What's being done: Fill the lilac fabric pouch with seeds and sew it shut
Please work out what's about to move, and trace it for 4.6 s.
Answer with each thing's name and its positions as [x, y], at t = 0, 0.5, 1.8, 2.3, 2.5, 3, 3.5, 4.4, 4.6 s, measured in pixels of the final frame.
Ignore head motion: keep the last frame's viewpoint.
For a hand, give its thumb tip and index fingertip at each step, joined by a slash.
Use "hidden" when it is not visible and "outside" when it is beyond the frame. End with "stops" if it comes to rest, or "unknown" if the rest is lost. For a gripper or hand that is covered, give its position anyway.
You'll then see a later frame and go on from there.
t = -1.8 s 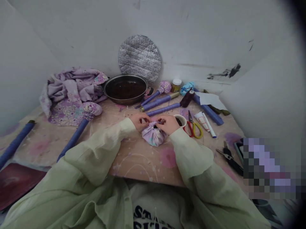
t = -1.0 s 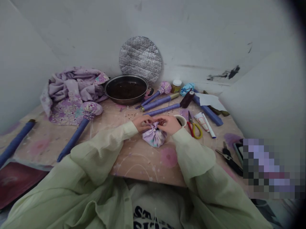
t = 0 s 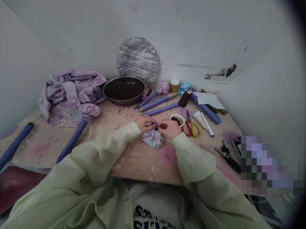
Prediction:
right hand: [159, 129]/[157, 128] [160, 124]/[160, 123] [161, 126]/[160, 125] [160, 127]/[160, 126] [161, 127]/[160, 126] [160, 128]/[160, 127] [160, 129]/[159, 128] [189, 92]/[190, 90] [191, 94]/[193, 93]

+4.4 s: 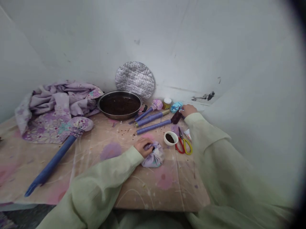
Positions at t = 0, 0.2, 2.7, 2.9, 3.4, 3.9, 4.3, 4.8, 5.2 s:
sewing needle with dark thread: hidden [183, 112] hidden [157, 152] stops

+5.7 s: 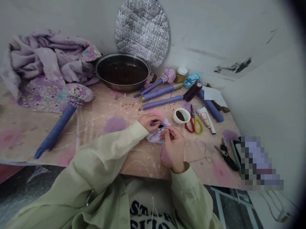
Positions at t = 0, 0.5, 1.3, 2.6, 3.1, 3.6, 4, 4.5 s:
left hand: [159, 123]/[162, 122] [160, 124]/[162, 123] [162, 125]/[164, 125] [163, 126]/[164, 126] [164, 128]/[164, 125] [164, 126]/[164, 125] stops

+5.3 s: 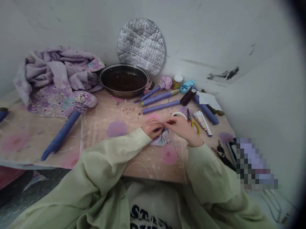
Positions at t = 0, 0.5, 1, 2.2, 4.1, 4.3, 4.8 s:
lilac floral fabric pouch: [161, 136] [161, 135] [161, 136] [162, 137] [161, 142] [161, 142] [162, 139]
sewing needle with dark thread: [163, 124] [162, 122] [162, 121] [163, 118] hidden [180, 129] [173, 127]
left hand: [164, 129]/[164, 129] [162, 126]/[163, 126] [163, 128]/[163, 127] [166, 132]/[167, 131] [165, 139]/[163, 138] [166, 139]/[163, 136] [166, 150]/[164, 142]
right hand: [164, 124]/[163, 127] [162, 120]/[162, 123] [162, 122]/[163, 124] [163, 118]/[164, 121] unknown

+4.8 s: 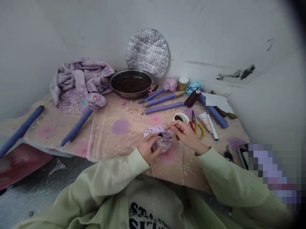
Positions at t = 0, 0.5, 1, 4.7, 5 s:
lilac floral fabric pouch: [159, 137] [161, 138] [160, 138] [156, 129] [157, 129]
sewing needle with dark thread: [171, 126] [171, 128] [173, 133] [209, 159] [160, 133]
left hand: [162, 148]/[162, 141] [164, 140]/[161, 139] [156, 136]/[160, 134] [153, 128]/[154, 126] [153, 128]/[154, 125]
right hand: [171, 127]/[171, 130] [172, 129]/[171, 132] [175, 135]/[174, 137] [209, 148]/[207, 148] [162, 135]/[161, 137]

